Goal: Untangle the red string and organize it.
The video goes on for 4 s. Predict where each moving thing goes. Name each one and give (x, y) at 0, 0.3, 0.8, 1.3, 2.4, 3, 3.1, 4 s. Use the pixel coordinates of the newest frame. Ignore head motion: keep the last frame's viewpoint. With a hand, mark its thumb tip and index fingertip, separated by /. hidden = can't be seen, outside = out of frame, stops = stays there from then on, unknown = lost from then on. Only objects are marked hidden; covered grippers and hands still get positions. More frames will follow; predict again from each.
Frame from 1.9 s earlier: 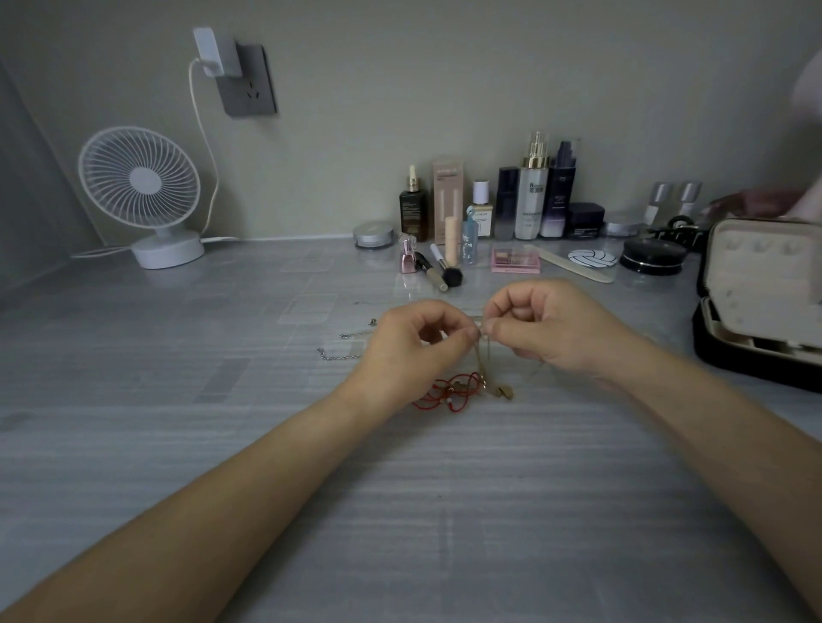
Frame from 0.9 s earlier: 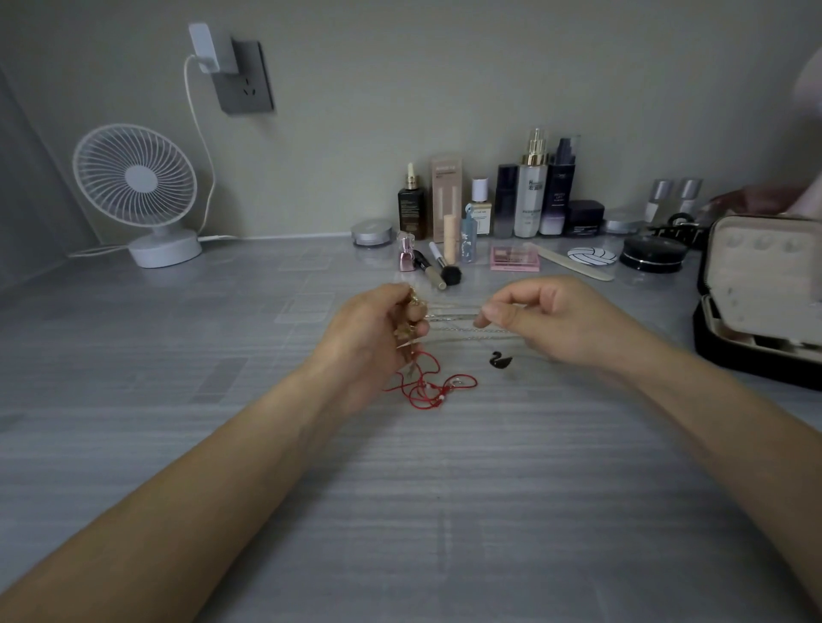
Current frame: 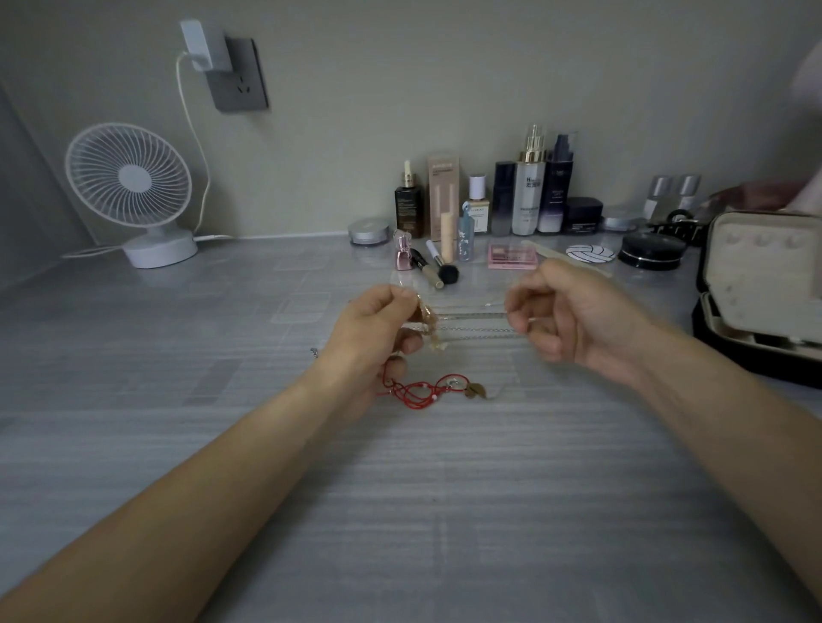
gold necklace with ring and star charms: (428, 321) (430, 327) (440, 331) (453, 340) (440, 349) (448, 366) stops
left hand: (415, 294)/(423, 308) (423, 290)/(429, 303) (436, 300)/(439, 311) (443, 309)/(447, 324) (441, 313)/(445, 333) (449, 344)/(443, 359) (448, 345)/(447, 357) (444, 324)/(443, 335)
right hand: (512, 281)/(508, 306) (474, 319)/(465, 326) (482, 313)/(492, 343) (479, 294)/(483, 320) (476, 311)/(470, 331) (477, 302)/(467, 313) (472, 310)/(462, 314) (460, 353)/(458, 357)

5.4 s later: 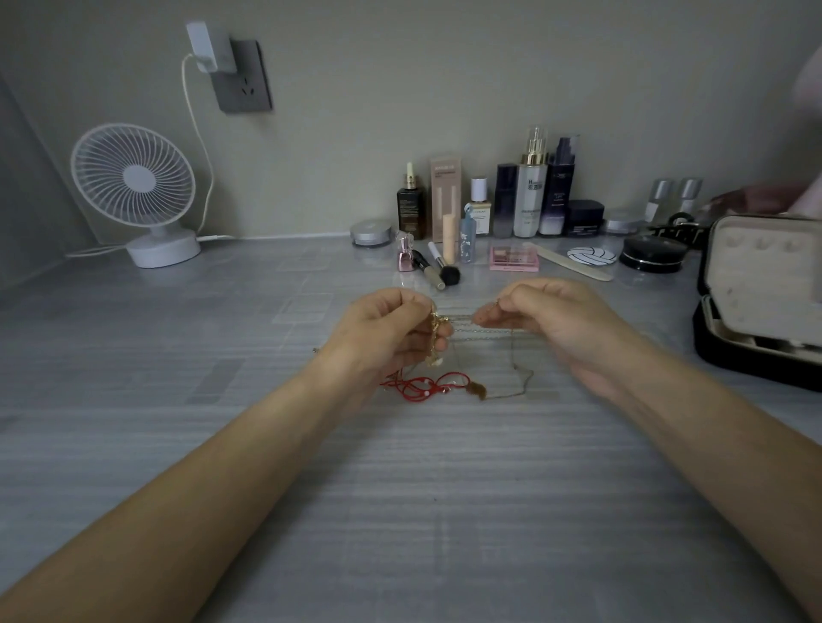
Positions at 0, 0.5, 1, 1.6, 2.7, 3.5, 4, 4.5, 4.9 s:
gold necklace with black swan pendant: (478, 389) (478, 391) (478, 392) (477, 391) (478, 390) (475, 404) (439, 400) (487, 384) (476, 396)
gold necklace with ring and star charms: (438, 334) (435, 343) (431, 357) (447, 357) (428, 330) (414, 333) (408, 326) (403, 320) (413, 322)
left hand: (430, 301)/(437, 313) (444, 316)/(449, 323) (445, 320)/(449, 332) (449, 334)/(451, 341) (430, 299)/(428, 305) (413, 315)/(418, 314) (409, 303)/(413, 302) (402, 299)/(406, 296) (416, 297)/(418, 298)
right hand: (493, 308)/(480, 324) (461, 326)/(462, 337) (443, 344)/(443, 340) (458, 342)/(464, 347) (448, 334)/(453, 341) (500, 279)/(483, 294) (442, 385)/(452, 375) (491, 396)/(496, 394) (425, 367)/(418, 319)

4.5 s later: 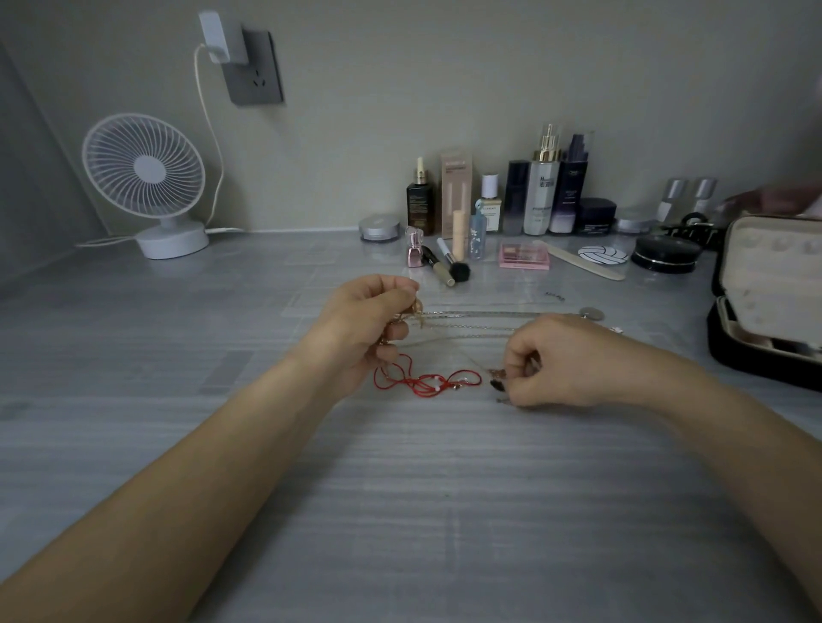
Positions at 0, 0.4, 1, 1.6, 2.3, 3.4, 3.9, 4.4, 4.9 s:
gold necklace with black swan pendant: (498, 382) (488, 393) (529, 371) (539, 371) stops
gold necklace with ring and star charms: (415, 315) (425, 318) (435, 334) (466, 359) (467, 351) (469, 359) (469, 342) (469, 354) (459, 358)
left hand: (414, 294)/(419, 291) (428, 292)/(431, 293) (442, 314)/(436, 315) (470, 334)/(473, 334) (451, 335)/(449, 335) (469, 317)/(478, 318) (454, 327)/(459, 336) (472, 335)/(470, 339) (463, 328)/(458, 332)
right hand: (502, 393)/(508, 391) (437, 362)/(430, 315) (470, 307)/(476, 314) (490, 299)/(490, 308) (487, 331)/(491, 334) (460, 333)/(469, 335) (477, 315)/(479, 316) (472, 335)/(479, 336) (473, 337)/(484, 340)

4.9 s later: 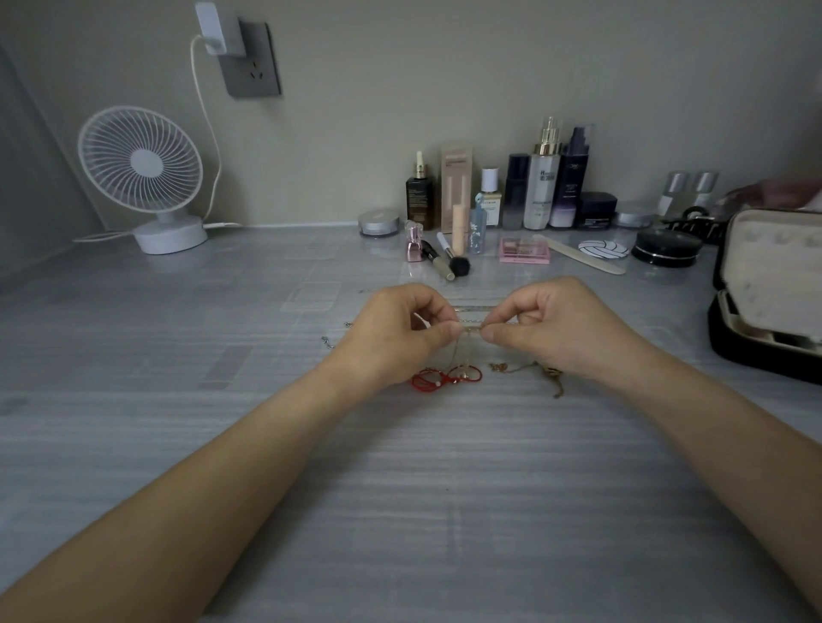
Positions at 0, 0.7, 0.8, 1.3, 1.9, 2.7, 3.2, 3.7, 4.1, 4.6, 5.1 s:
gold necklace with black swan pendant: (542, 369) (544, 368) (544, 363) (550, 360) (542, 369) (535, 370) (503, 367) (533, 370) (521, 370) (510, 369) (509, 369)
gold necklace with ring and star charms: (460, 352) (467, 350) (467, 351) (466, 370) (451, 365) (435, 345) (441, 347) (455, 336) (458, 333) (459, 360) (458, 355)
left hand: (463, 322)/(458, 326) (457, 340)/(472, 329) (461, 344)/(473, 340) (456, 359)/(456, 359) (440, 348)/(445, 350) (442, 309)/(443, 312) (447, 313)/(447, 315) (455, 323)/(461, 317) (457, 323)/(456, 329) (467, 341)/(477, 337) (463, 334)/(463, 342)
right hand: (474, 331)/(484, 334) (478, 305)/(483, 314) (478, 302)/(484, 309) (509, 260)/(508, 271) (511, 276)/(506, 291) (489, 309)/(499, 338) (468, 336)/(461, 329) (468, 315)/(467, 319) (463, 327)/(468, 333) (460, 332)/(459, 333) (464, 332)/(468, 338)

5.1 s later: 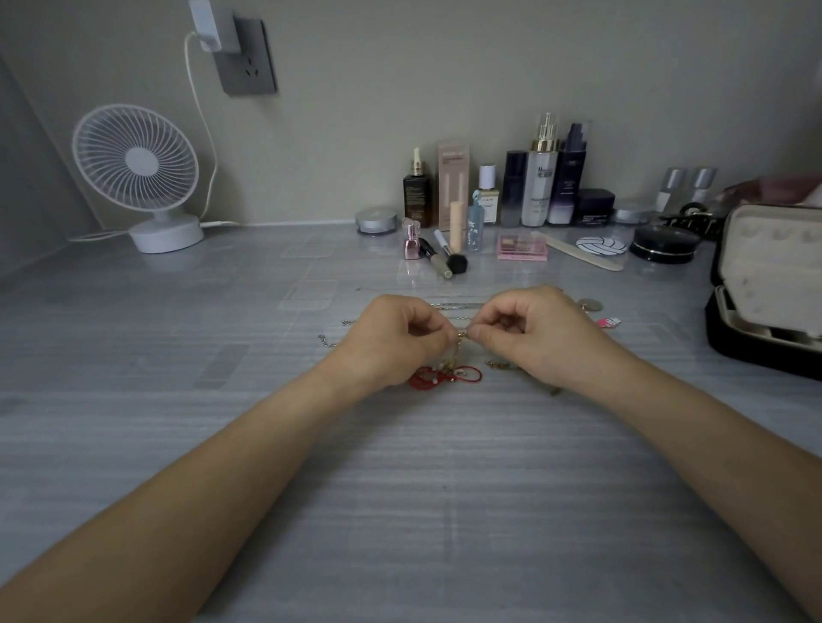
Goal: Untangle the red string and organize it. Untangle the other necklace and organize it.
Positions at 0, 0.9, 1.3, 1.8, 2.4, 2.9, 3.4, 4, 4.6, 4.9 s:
gold necklace with black swan pendant: (506, 366) (524, 365) (529, 367) (533, 366) (502, 327) (510, 279) (517, 213) (527, 321) (554, 336) (625, 328)
gold necklace with ring and star charms: (455, 352) (438, 348) (431, 347) (442, 364) stops
left hand: (460, 332)/(460, 340) (441, 325)/(438, 337) (414, 298)/(429, 319) (425, 318)/(424, 337) (471, 306)/(500, 306) (460, 282)/(461, 293) (411, 220)/(400, 241) (415, 308)/(407, 321) (425, 325)/(421, 327) (423, 330)/(423, 330)
right hand: (461, 329)/(466, 336) (478, 286)/(480, 295) (468, 306)/(466, 309) (524, 351)/(524, 345) (499, 284)/(500, 295) (524, 270)/(524, 279) (563, 242)/(565, 248) (618, 321)/(628, 331) (657, 331)/(664, 337) (593, 296)/(594, 307)

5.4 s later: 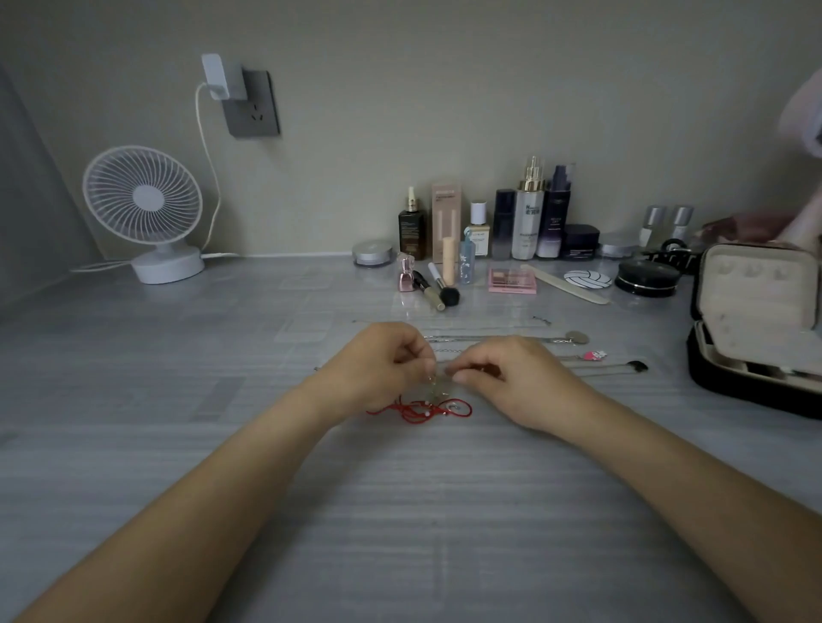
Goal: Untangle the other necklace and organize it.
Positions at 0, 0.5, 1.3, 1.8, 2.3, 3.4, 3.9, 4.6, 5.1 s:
red string with beads: (421, 410) (421, 410) (421, 410) (421, 410) (421, 410) (456, 428) (445, 428) (434, 406) (436, 418)
gold necklace with ring and star charms: (437, 392) (433, 373) (456, 367) (450, 347) (465, 344) (492, 340) (497, 319) (489, 336) (464, 388)
left hand: (432, 363)/(433, 367) (429, 340)/(428, 348) (461, 371)/(472, 360) (457, 345)/(463, 362) (456, 340)/(463, 356) (472, 383)/(456, 355) (487, 395)/(495, 394) (465, 361)/(474, 373) (465, 363)/(463, 382)
right hand: (451, 372)/(440, 365) (437, 401)/(424, 385) (457, 359)/(464, 391) (451, 348)/(440, 331) (464, 326)/(465, 323) (491, 292)/(486, 298) (505, 276)/(498, 279) (503, 289)/(500, 291) (474, 408)/(476, 401)

